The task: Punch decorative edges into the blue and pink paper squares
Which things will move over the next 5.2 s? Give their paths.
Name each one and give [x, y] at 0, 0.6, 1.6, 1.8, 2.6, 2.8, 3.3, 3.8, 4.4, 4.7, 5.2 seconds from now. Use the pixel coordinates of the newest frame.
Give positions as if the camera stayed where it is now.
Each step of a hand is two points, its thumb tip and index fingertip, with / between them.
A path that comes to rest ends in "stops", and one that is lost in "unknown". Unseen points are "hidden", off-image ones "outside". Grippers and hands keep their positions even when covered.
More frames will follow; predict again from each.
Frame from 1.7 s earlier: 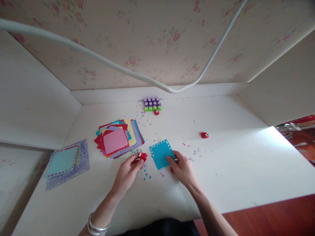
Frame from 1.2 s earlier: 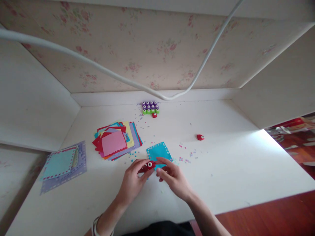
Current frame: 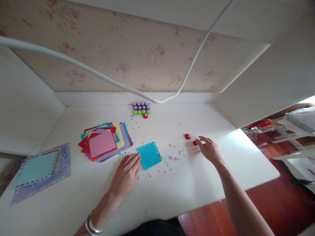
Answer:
blue paper square: [149, 155] [147, 154] [147, 154] [147, 154] [145, 151] [145, 151] [145, 145] [145, 150] [151, 148] [146, 153] [145, 154]
red craft punch: [195, 143] [193, 137] stops
red craft punch: [145, 116] [145, 116] [145, 116] [145, 116] [146, 118] [148, 122] [134, 157] [133, 167] [133, 170] [134, 165] [134, 164]
left hand: [138, 165]/[144, 157] [137, 162]/[140, 158] [135, 162]/[139, 158] [136, 163]/[141, 158] [132, 165]/[139, 159] [132, 164]/[138, 157] [134, 162]/[132, 154] [134, 171]/[134, 165] [133, 174]/[135, 166] [134, 169]/[134, 163] [134, 169]/[134, 162]
right hand: [198, 141]/[197, 138] [196, 137]/[194, 135] [201, 140]/[196, 137] [184, 147]/[180, 145] [147, 120]/[145, 117] [149, 123]/[147, 121] [135, 158]/[136, 156] [147, 150]/[146, 142] [155, 148]/[158, 151] [150, 154]/[152, 156] [149, 156]/[149, 157]

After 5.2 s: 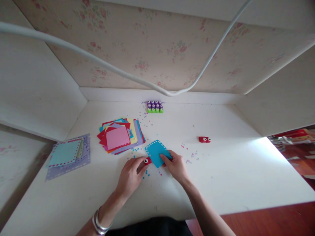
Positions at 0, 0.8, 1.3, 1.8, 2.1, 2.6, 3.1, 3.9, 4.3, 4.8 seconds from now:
left hand: [147, 165]/[147, 159] [147, 166]/[146, 159] [147, 165]/[147, 158] [147, 166]/[149, 159] [148, 166]/[149, 159] [147, 163]/[148, 157] [149, 157]/[148, 160] [146, 159]/[146, 159] [149, 164]/[148, 155] [145, 162]/[148, 157]
right hand: [162, 155]/[161, 156] [161, 154]/[160, 154] [160, 156]/[159, 157] [159, 158]/[159, 160] [159, 158]/[158, 159] [159, 158]/[158, 159] [158, 158]/[158, 160] [161, 158]/[159, 160] [161, 158]/[161, 163] [163, 157]/[163, 161]

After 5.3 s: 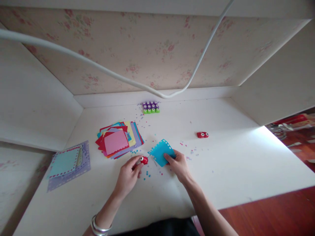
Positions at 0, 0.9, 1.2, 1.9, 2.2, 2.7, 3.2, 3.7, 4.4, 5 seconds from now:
blue paper square: [162, 153] [157, 152] [157, 151] [160, 153] [162, 152] [163, 164] [165, 161] [165, 164] [170, 164] [167, 166]
left hand: [143, 163]/[143, 157] [144, 161]/[147, 157] [144, 162]/[147, 158] [145, 161]/[146, 157] [141, 161]/[142, 156] [139, 160]/[139, 153] [141, 166]/[141, 156] [142, 166]/[145, 157] [156, 160]/[157, 166] [158, 160]/[159, 163]
right hand: [165, 154]/[165, 156] [152, 163]/[148, 160] [151, 163]/[149, 163] [156, 162]/[151, 163] [157, 159]/[152, 157] [156, 159]/[151, 155] [168, 158]/[171, 146] [169, 160]/[169, 154] [174, 155]/[176, 157] [173, 158]/[172, 147]

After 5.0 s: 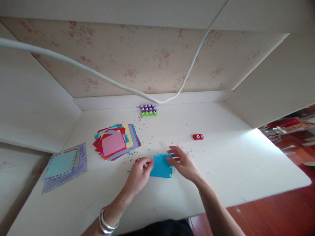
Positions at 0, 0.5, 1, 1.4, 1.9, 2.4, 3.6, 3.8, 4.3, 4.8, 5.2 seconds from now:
red craft punch: [138, 161] [138, 161] [138, 161] [138, 161] [138, 161] [140, 161] [151, 165] [184, 151] [210, 143] [209, 140] [208, 137]
left hand: [154, 161]/[155, 164] [157, 162]/[159, 165] [157, 161]/[159, 166] [150, 154]/[155, 153] [147, 162]/[146, 153] [140, 164]/[140, 158] [147, 169]/[148, 160] [151, 170]/[152, 161] [148, 169]/[151, 164] stops
right hand: [169, 159]/[169, 149] [161, 159]/[156, 162] [164, 157]/[160, 160] [166, 151]/[164, 148] [162, 156]/[157, 151] [145, 162]/[142, 161] [155, 166]/[151, 163] [188, 154]/[184, 149] [217, 142]/[215, 135] [214, 142]/[209, 133] [209, 137]/[207, 135]

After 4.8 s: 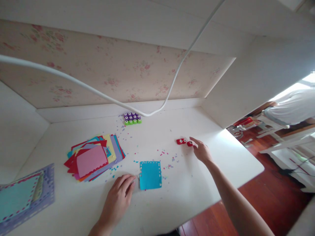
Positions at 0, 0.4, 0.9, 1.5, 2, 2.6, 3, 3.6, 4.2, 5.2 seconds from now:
blue paper square: [150, 175] [150, 175] [150, 175] [150, 175] [152, 169] [150, 152] [144, 158] [148, 163] [147, 166] [148, 166]
green craft punch: [127, 123] [127, 123] [127, 123] [127, 123] [125, 123] [133, 149] [131, 163] [131, 165] [133, 167] [134, 170]
left hand: [133, 184]/[137, 178] [133, 184]/[137, 179] [133, 184]/[137, 179] [133, 178]/[137, 176] [123, 128]/[128, 122] [132, 150]/[132, 146] [131, 167]/[130, 162] [129, 169]/[130, 163] [131, 171]/[133, 165] [133, 173]/[135, 167]
right hand: [194, 145]/[190, 138] [190, 142]/[188, 139] [188, 141]/[188, 136] [160, 165]/[160, 155] [159, 166]/[161, 166] [155, 152]/[157, 156] [149, 159]/[151, 162] [152, 161]/[154, 165] [151, 164]/[153, 167] [151, 164]/[154, 168]

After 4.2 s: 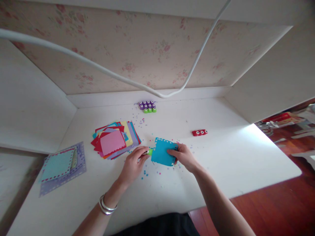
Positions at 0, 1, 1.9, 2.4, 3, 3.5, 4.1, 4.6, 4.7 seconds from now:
left hand: [148, 155]/[149, 150] [149, 157]/[152, 152] [149, 161]/[151, 153] [149, 160]/[150, 154] [151, 154]/[152, 151] [153, 153]/[153, 154] [153, 153]/[156, 152] [146, 159]/[146, 150] [149, 160]/[150, 151]
right hand: [167, 151]/[169, 154] [167, 151]/[169, 156] [166, 151]/[165, 145] [161, 160]/[159, 150] stops

